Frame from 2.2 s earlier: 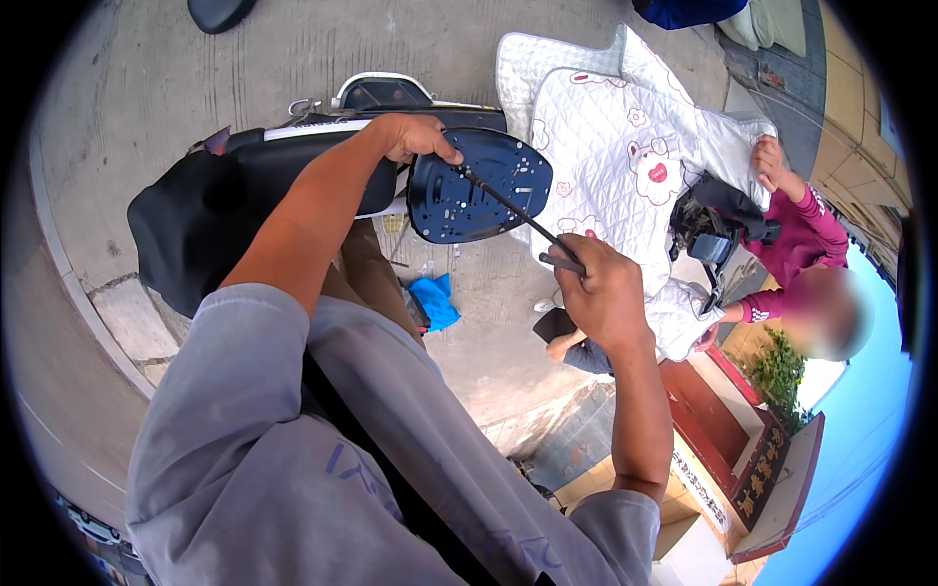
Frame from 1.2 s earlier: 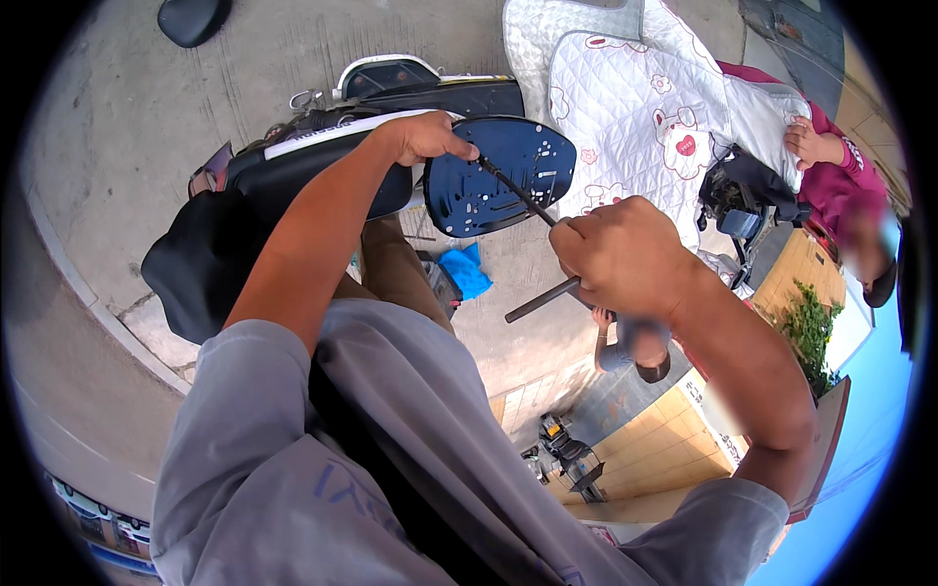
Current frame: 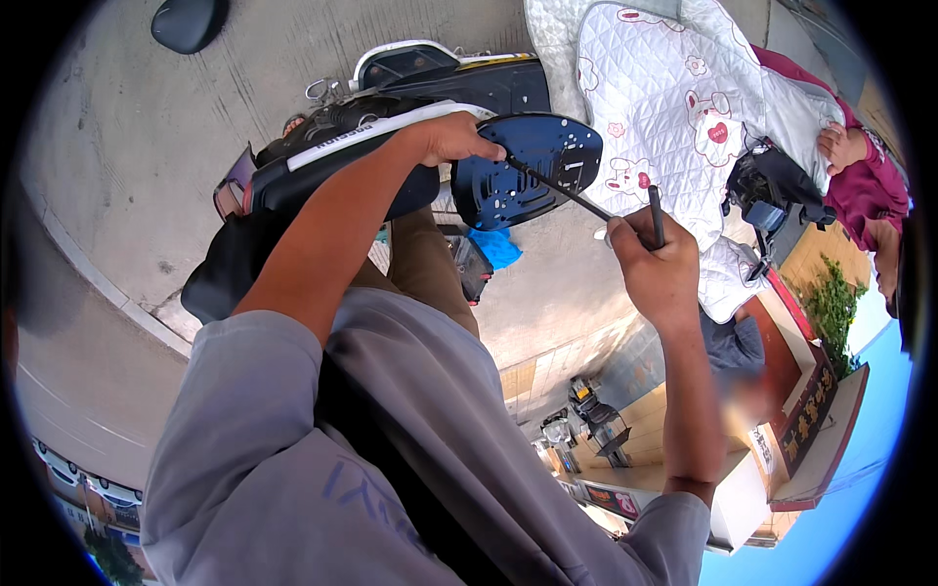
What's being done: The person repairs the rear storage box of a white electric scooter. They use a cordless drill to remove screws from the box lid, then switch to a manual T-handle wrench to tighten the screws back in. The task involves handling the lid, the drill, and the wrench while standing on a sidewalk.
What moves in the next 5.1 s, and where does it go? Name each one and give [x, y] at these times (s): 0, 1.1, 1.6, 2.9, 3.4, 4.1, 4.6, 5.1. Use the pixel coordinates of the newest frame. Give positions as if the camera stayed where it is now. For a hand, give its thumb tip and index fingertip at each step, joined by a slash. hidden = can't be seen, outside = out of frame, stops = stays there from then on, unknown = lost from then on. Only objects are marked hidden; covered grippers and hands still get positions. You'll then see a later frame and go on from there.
black T-handle socket wrench: [572, 196] [575, 248] [561, 245] [568, 266] [572, 258] [569, 271] [563, 259] [563, 257]
left hand: [499, 157]/[496, 147] [429, 191]/[435, 181] [470, 191]/[471, 193] [490, 172]/[488, 175] [486, 176]/[482, 178] [436, 148]/[487, 170] [484, 169]/[485, 175] [487, 172]/[486, 175]
right hand: [616, 223]/[620, 236] [607, 271]/[612, 272] [602, 272]/[609, 267] [617, 285]/[614, 260] [625, 271]/[621, 252] [610, 283]/[612, 260] [614, 272]/[613, 256] [620, 268]/[618, 247]

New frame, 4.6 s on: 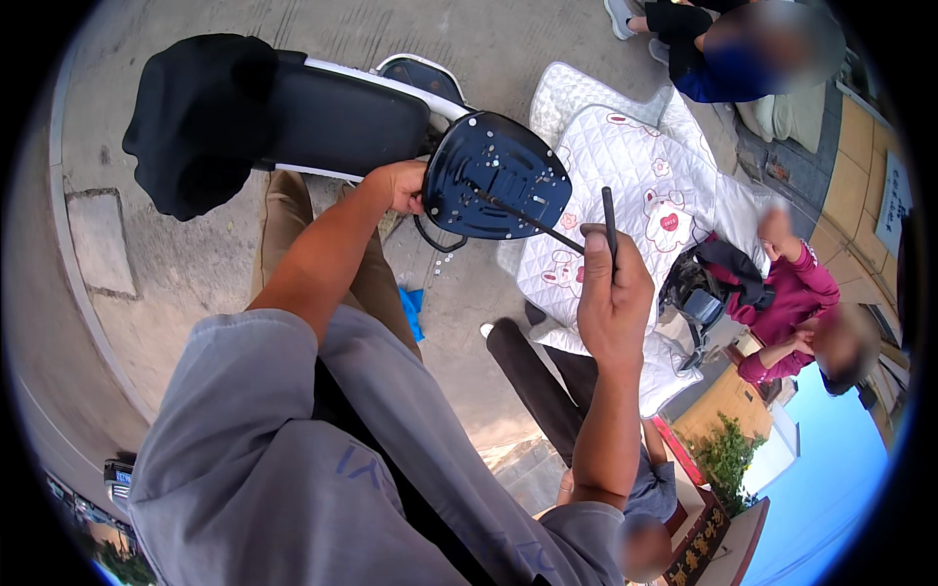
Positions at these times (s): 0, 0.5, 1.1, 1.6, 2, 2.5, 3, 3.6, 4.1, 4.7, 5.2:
black T-handle socket wrench: [538, 224] [539, 221] [539, 220] [539, 230] [539, 249] [534, 241] [542, 249] [533, 235] [542, 251] [543, 247] [538, 244]
left hand: [453, 184]/[451, 189] [455, 188]/[453, 190] [446, 180]/[452, 188] [445, 172]/[459, 186] [447, 139]/[470, 177] [462, 185]/[469, 183] [457, 184]/[467, 184] [452, 186]/[464, 185] [458, 185]/[468, 184] stops
right hand: [596, 239]/[589, 237] [604, 230]/[597, 226] [601, 235]/[596, 226] [603, 265]/[615, 229] [601, 319]/[597, 256] [585, 288]/[599, 274] [593, 273]/[592, 292] [583, 288]/[588, 304] [595, 315]/[598, 278] [592, 300]/[605, 277] [592, 283]/[612, 266]

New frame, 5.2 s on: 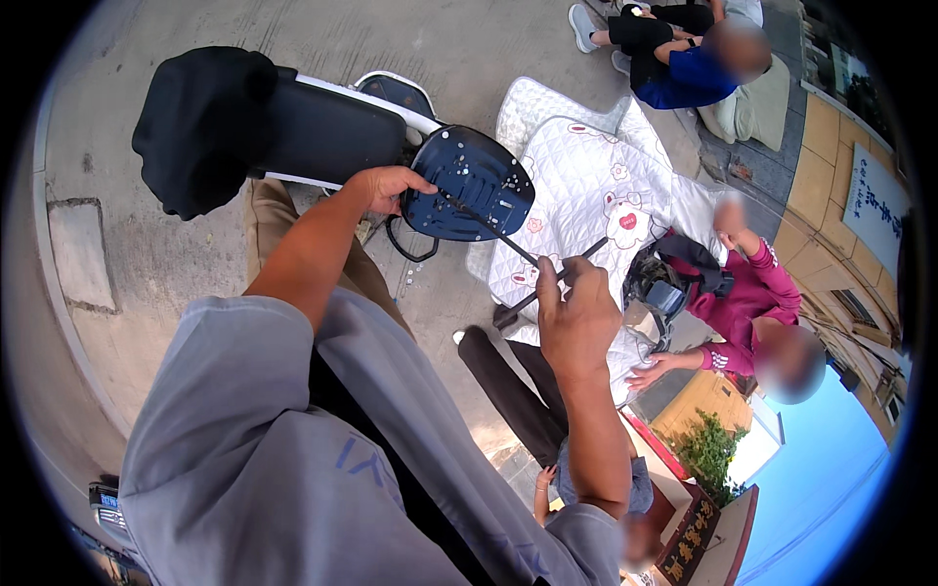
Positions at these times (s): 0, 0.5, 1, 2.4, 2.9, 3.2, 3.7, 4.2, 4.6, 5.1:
black T-handle socket wrench: [506, 239] [499, 249] [509, 239] [501, 239] [491, 238] [499, 236] [510, 235] [488, 226] [493, 233] [501, 227]
right hand: [555, 271]/[572, 255] [551, 270]/[541, 315] [550, 268]/[575, 265] [554, 303]/[549, 269] [520, 296]/[521, 286] [541, 259]/[541, 260] [546, 307]/[537, 270] [530, 282]/[538, 277] [518, 271]/[522, 282] [536, 243]/[542, 226]

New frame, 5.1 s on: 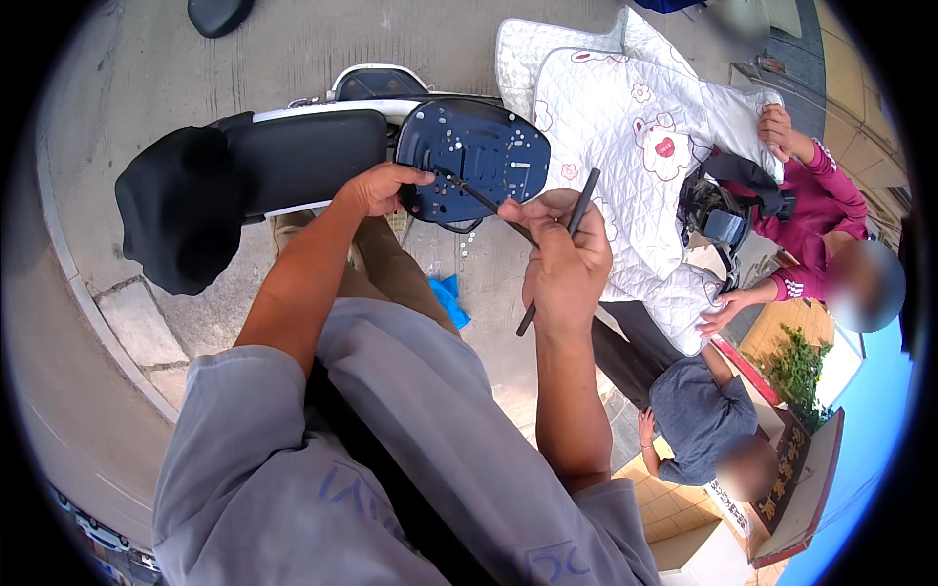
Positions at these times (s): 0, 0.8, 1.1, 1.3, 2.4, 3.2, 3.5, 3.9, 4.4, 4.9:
black T-handle socket wrench: [494, 208] [497, 207] [493, 188] [497, 216] [488, 218] [498, 221] [493, 238] [490, 204] [482, 199] [487, 196]
left hand: [431, 181]/[439, 177] [440, 188]/[450, 176] [420, 176]/[431, 173] [416, 185]/[427, 179] [416, 194]/[427, 176] [414, 175]/[428, 172] [424, 176]/[438, 170] [427, 178]/[437, 171] [432, 184]/[446, 167] [431, 186]/[444, 175]
right hand: [540, 215]/[542, 193] [554, 193]/[540, 182] [539, 243]/[541, 232] [536, 280]/[526, 261] [498, 277]/[496, 269] [517, 282]/[512, 256] [536, 270]/[545, 255] [566, 239]/[562, 229] [549, 251]/[534, 229] [541, 249]/[541, 221]

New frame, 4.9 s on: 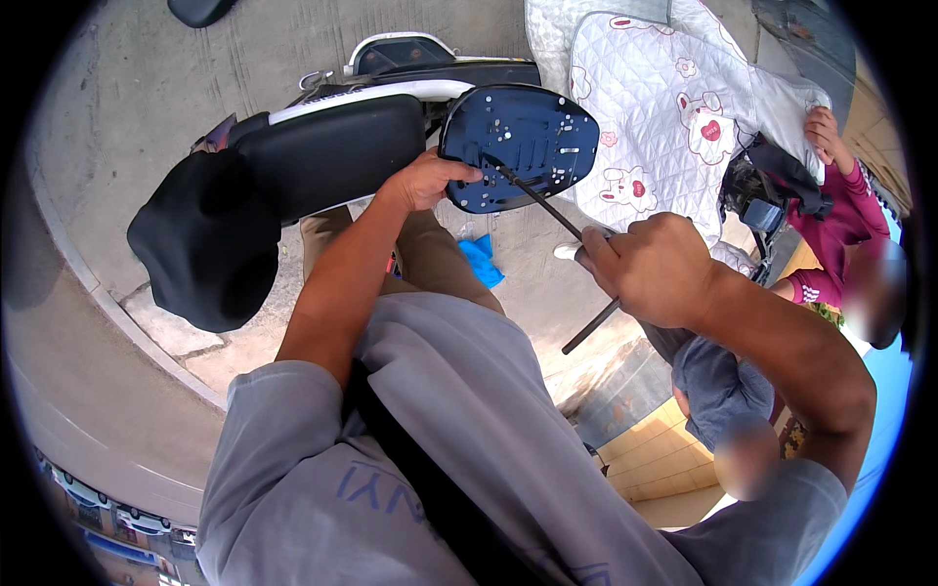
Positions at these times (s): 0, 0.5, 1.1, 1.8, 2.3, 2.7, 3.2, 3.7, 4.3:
black T-handle socket wrench: [548, 207] [541, 203] [539, 210] [586, 239] [600, 237] [601, 224] [584, 225] [535, 240] [525, 243]
small silver open-end spanner: hidden hidden hidden hidden [363, 173] [459, 143] [521, 123] [367, 151] [183, 276]
left hand: [476, 174]/[487, 158] [480, 177]/[491, 160] [477, 178]/[490, 157] [454, 153]/[451, 151] [363, 166]/[360, 169] [468, 143]/[463, 135] [527, 128]/[519, 117] [358, 153]/[367, 139] [176, 292]/[187, 268]
right hand: [602, 266]/[602, 235] [599, 272]/[599, 246] [589, 271]/[591, 254] [607, 268]/[614, 271] [609, 275]/[595, 290] [606, 262]/[590, 269] [588, 272]/[573, 263] [537, 276]/[518, 273] [527, 266]/[511, 262]

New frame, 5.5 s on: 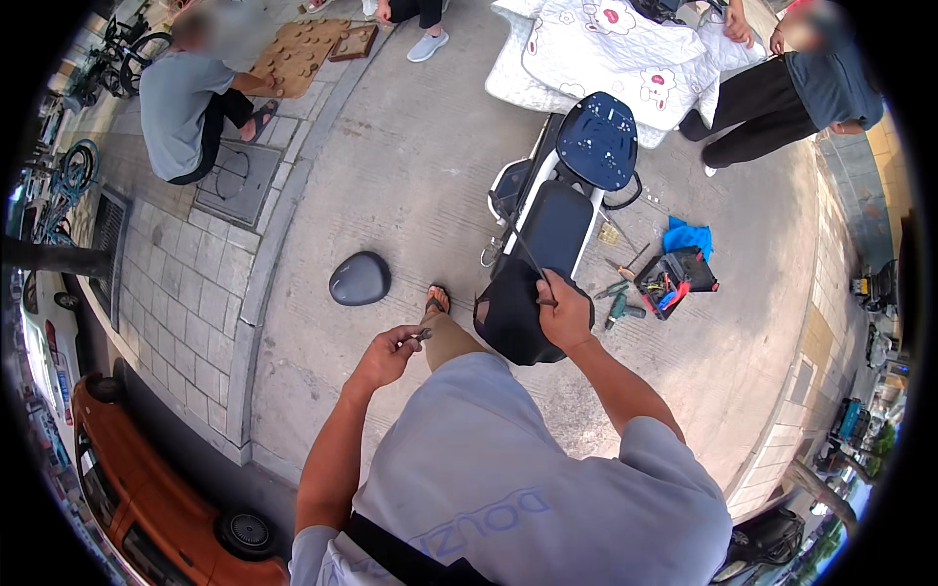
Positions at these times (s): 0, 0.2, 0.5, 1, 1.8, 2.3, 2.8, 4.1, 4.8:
black T-handle socket wrench: [526, 251] [523, 241] [525, 225] [555, 201] [623, 149] [619, 140] [624, 118] [634, 79] [643, 75]
small silver open-end spanner: [418, 335] [406, 300] [409, 206] [483, 100] [553, 124] hidden hidden hidden hidden
left hand: [415, 342]/[423, 331] [405, 304]/[413, 297] [407, 207]/[411, 210] [481, 99]/[486, 108] [570, 131]/[576, 138] [582, 133]/[579, 138] [592, 129]/[596, 142] [596, 134]/[600, 145] [608, 131]/[601, 146]
right hand: [543, 284]/[545, 273] [542, 289]/[546, 276] [538, 284]/[545, 270] [544, 224]/[539, 232] [626, 156]/[617, 170] [628, 137]/[620, 150] [643, 121]/[638, 133] [664, 87]/[667, 89] [672, 87]/[677, 78]

